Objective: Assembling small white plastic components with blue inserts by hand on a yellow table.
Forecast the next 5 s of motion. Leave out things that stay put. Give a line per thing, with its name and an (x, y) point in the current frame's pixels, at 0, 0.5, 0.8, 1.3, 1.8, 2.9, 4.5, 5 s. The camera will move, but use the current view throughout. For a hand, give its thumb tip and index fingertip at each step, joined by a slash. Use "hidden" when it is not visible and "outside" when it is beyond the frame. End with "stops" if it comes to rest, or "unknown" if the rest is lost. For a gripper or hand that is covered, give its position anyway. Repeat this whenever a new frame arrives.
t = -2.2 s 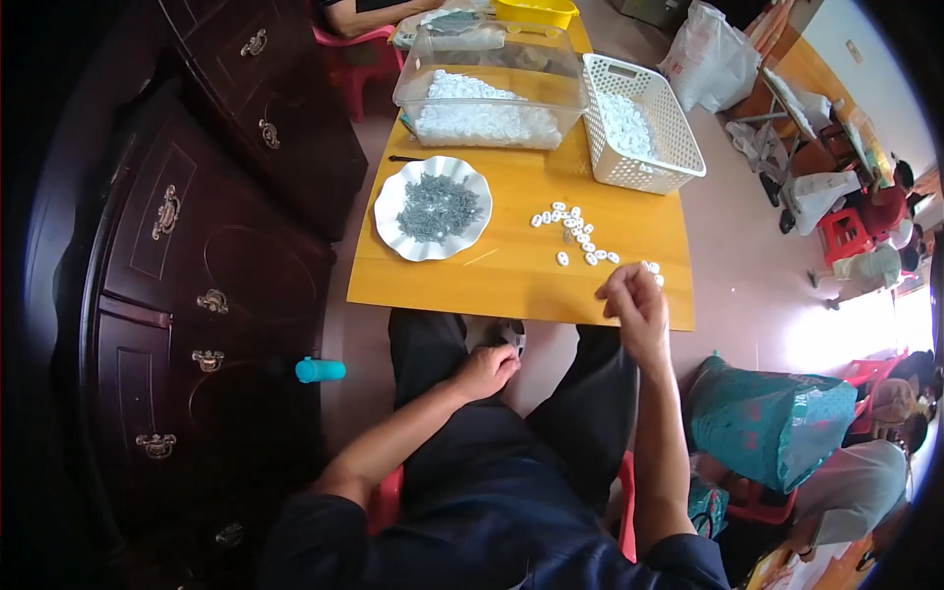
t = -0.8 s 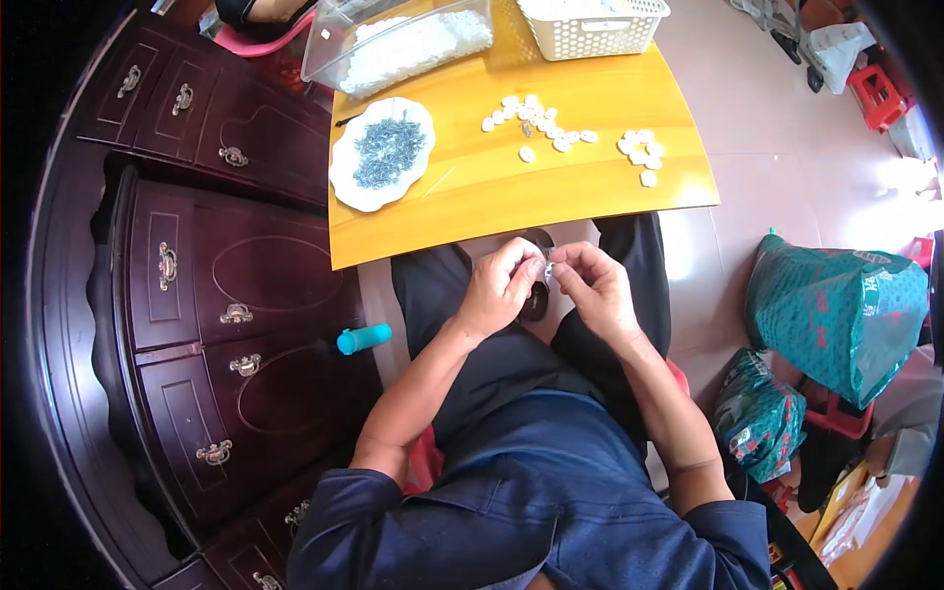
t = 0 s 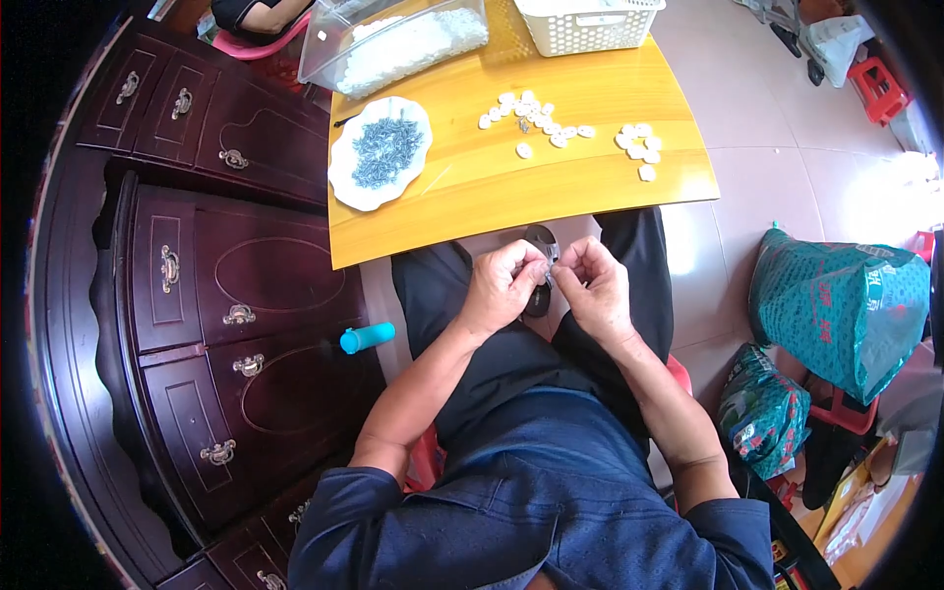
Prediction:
small white plastic component with insert: (549, 270) (545, 267) (546, 265) (549, 265) (557, 259) (570, 248) (570, 239) (570, 236)
white oval plastic cap with holes: (504, 109) (504, 109) (504, 109) (504, 109) (504, 109) (481, 119) (543, 233) (553, 242)
left hand: (543, 263)/(542, 267) (537, 257)/(538, 266) (539, 256)/(543, 261) (540, 257)/(543, 260) (547, 255)/(549, 256) (485, 124)/(478, 119) (544, 240)/(549, 226) (551, 246)/(556, 238)
right hand: (556, 268)/(563, 266) (551, 265)/(561, 264) (553, 262)/(563, 261) (555, 263)/(565, 259) (562, 259)/(573, 256) (580, 243)/(577, 239) stops

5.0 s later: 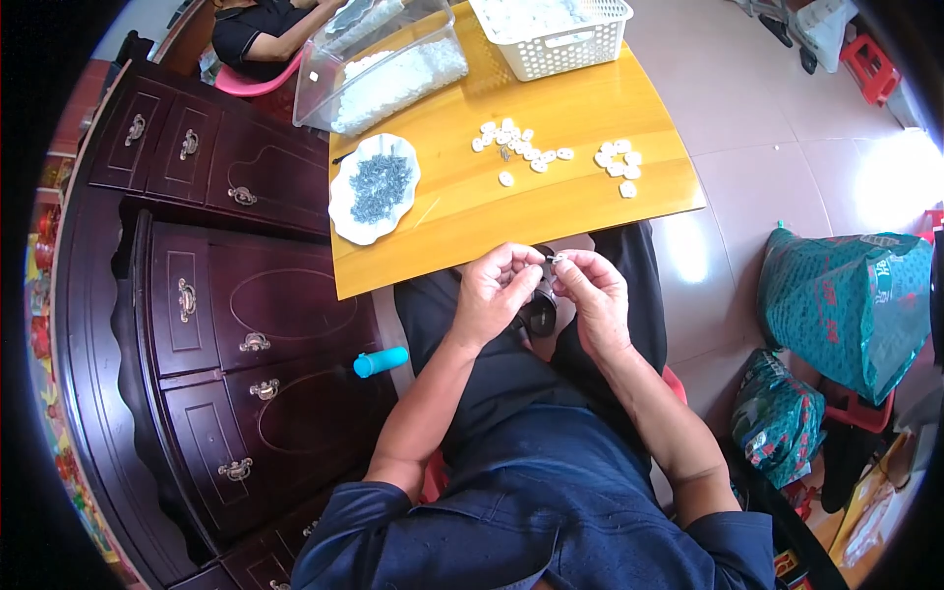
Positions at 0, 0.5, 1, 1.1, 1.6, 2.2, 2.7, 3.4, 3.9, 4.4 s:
small white plastic component with insert: (555, 260) (553, 263) (548, 281) (547, 277) (549, 268) (548, 271) (570, 254) (558, 262) (539, 279) (539, 280)
white oval plastic cap with holes: (535, 267) (538, 274) (541, 282) (537, 276) (521, 270) (518, 269) (573, 306) (542, 296) (522, 275) (526, 276)
left hand: (536, 271)/(540, 262) (548, 270)/(548, 267) (537, 283)/(541, 275) (537, 279)/(539, 269) (527, 284)/(531, 262) (513, 276)/(523, 257) (571, 310)/(573, 298) (543, 308)/(548, 289) (522, 284)/(523, 261) (527, 286)/(530, 262)
right hand: (563, 265)/(559, 258) (566, 265)/(555, 260) (561, 275)/(554, 275) (559, 276)/(549, 268) (556, 268)/(551, 260) (552, 273)/(549, 264) (575, 259)/(573, 251) (564, 264)/(561, 258) (545, 280)/(540, 273) (543, 282)/(538, 276)

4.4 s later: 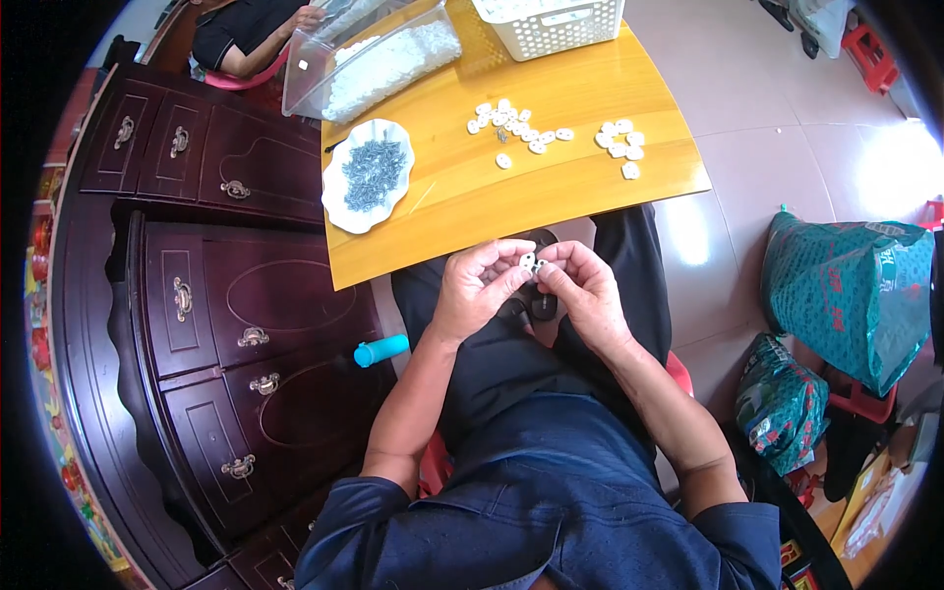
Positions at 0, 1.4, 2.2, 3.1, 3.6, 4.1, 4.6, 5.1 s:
white oval plastic cap with holes: (527, 261) (530, 261) (534, 264) (540, 269) (546, 267) (552, 259) stops
left hand: (528, 271)/(531, 247) (532, 269)/(535, 248) (534, 271)/(540, 250) (551, 280)/(549, 250) (553, 271)/(555, 250) (560, 261)/(559, 243) stops
right hand: (545, 267)/(539, 261) (546, 266)/(543, 263) (544, 266)/(541, 263) (554, 258)/(543, 264) (558, 259)/(547, 265) (566, 251)/(554, 257) stops

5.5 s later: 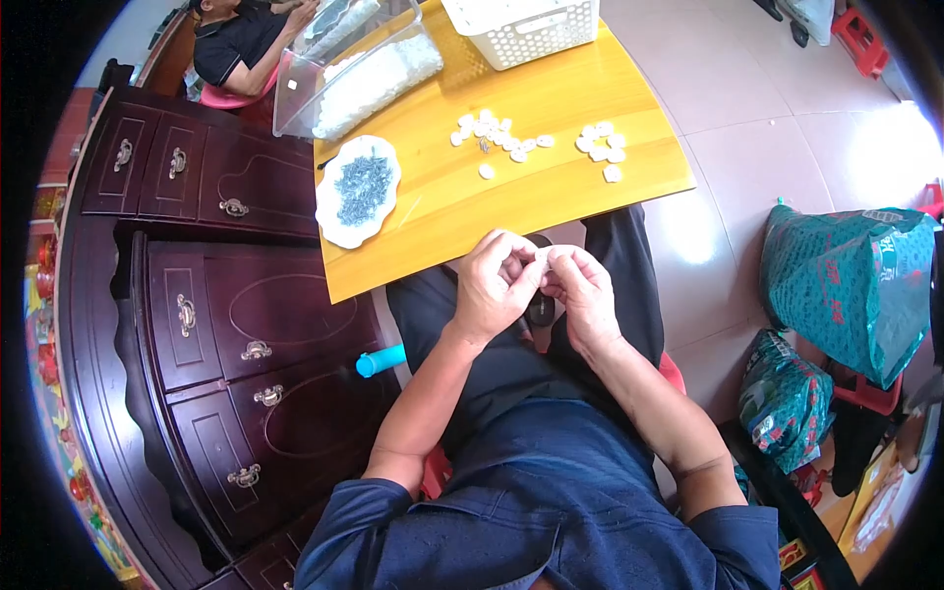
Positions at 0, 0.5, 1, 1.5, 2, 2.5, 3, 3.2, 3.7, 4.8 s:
white oval plastic cap with holes: (543, 255) (540, 254) (536, 258) (574, 241) (546, 258) (543, 255) (540, 255) (539, 255) (536, 257) (525, 261)
left hand: (540, 262)/(532, 252) (530, 260)/(528, 263) (530, 266)/(525, 272) (539, 275)/(533, 283) (524, 270)/(523, 274) (520, 264)/(517, 268) stops
right hand: (555, 253)/(542, 257) (550, 252)/(537, 254) (546, 260)/(535, 257) (575, 242)/(570, 243) (560, 248)/(551, 248) (553, 251)/(542, 249) (547, 255)/(540, 248) (547, 256)/(539, 247) (545, 259)/(537, 246) (532, 265)/(528, 268)

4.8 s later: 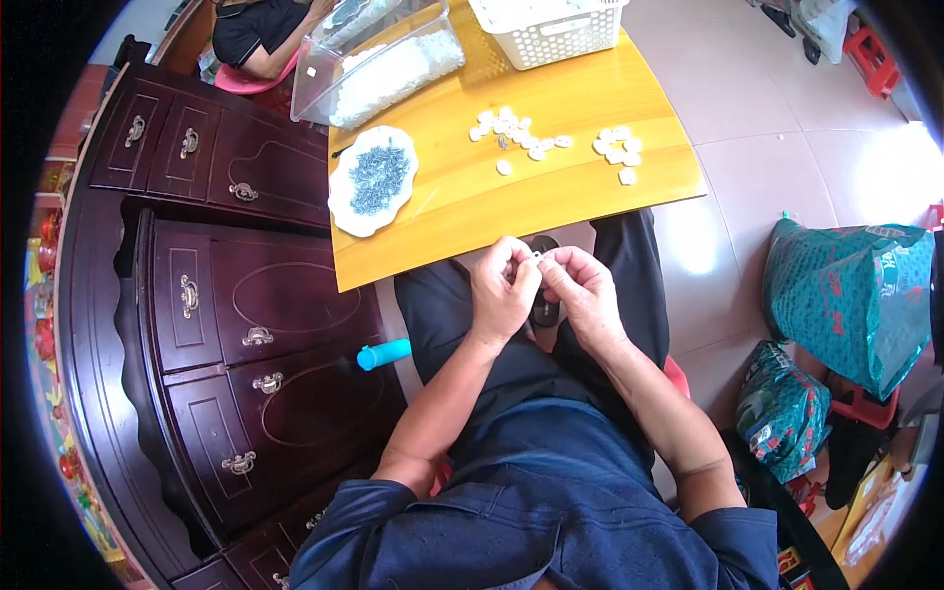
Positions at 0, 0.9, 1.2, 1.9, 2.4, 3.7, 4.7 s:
white oval plastic cap with holes: (538, 257) (540, 257) (539, 258) (563, 255) (557, 255) (542, 261) (538, 272)
left hand: (530, 259)/(531, 265) (533, 258)/(536, 261) (534, 261)/(536, 262) (543, 269)/(539, 272) (537, 267)/(535, 271) (532, 266)/(532, 273) (542, 283)/(544, 260)
right hand: (545, 261)/(541, 264) (547, 261)/(543, 266) (546, 264)/(541, 269) (574, 245)/(566, 239) (566, 245)/(560, 241) (547, 265)/(543, 248) (551, 269)/(555, 267)

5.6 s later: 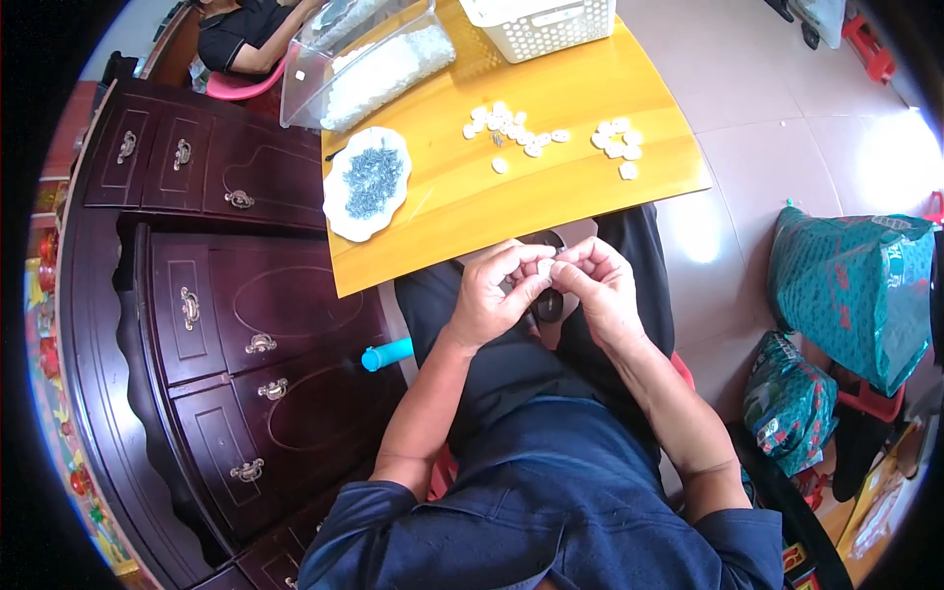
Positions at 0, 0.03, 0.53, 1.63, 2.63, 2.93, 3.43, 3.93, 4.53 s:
small white plastic component with insert: (546, 268) (546, 268) (561, 255) (541, 279) hidden hidden hidden hidden hidden
white oval plastic cap with holes: (546, 267) (546, 266) (561, 253) (541, 279) hidden hidden hidden hidden hidden
white oval plastic piece: (519, 118) (519, 118) (519, 118) (519, 118) (519, 118) (519, 118) (518, 117) (511, 102) (503, 100)
left hand: (551, 276)/(548, 258) (552, 276)/(549, 257) (559, 258)/(561, 246) (492, 171)/(494, 134) (495, 166)/(491, 142) (500, 173)/(496, 148) (501, 172)/(496, 149) (495, 199)/(483, 175) (507, 245)/(486, 218)
right hand: (556, 266)/(563, 264) (557, 265)/(564, 263) (570, 252)/(574, 251) (552, 272)/(549, 268) (561, 196)/(573, 150) (545, 116)/(544, 103) (528, 112)/(536, 107) (522, 112)/(535, 105) (565, 85)/(567, 89)

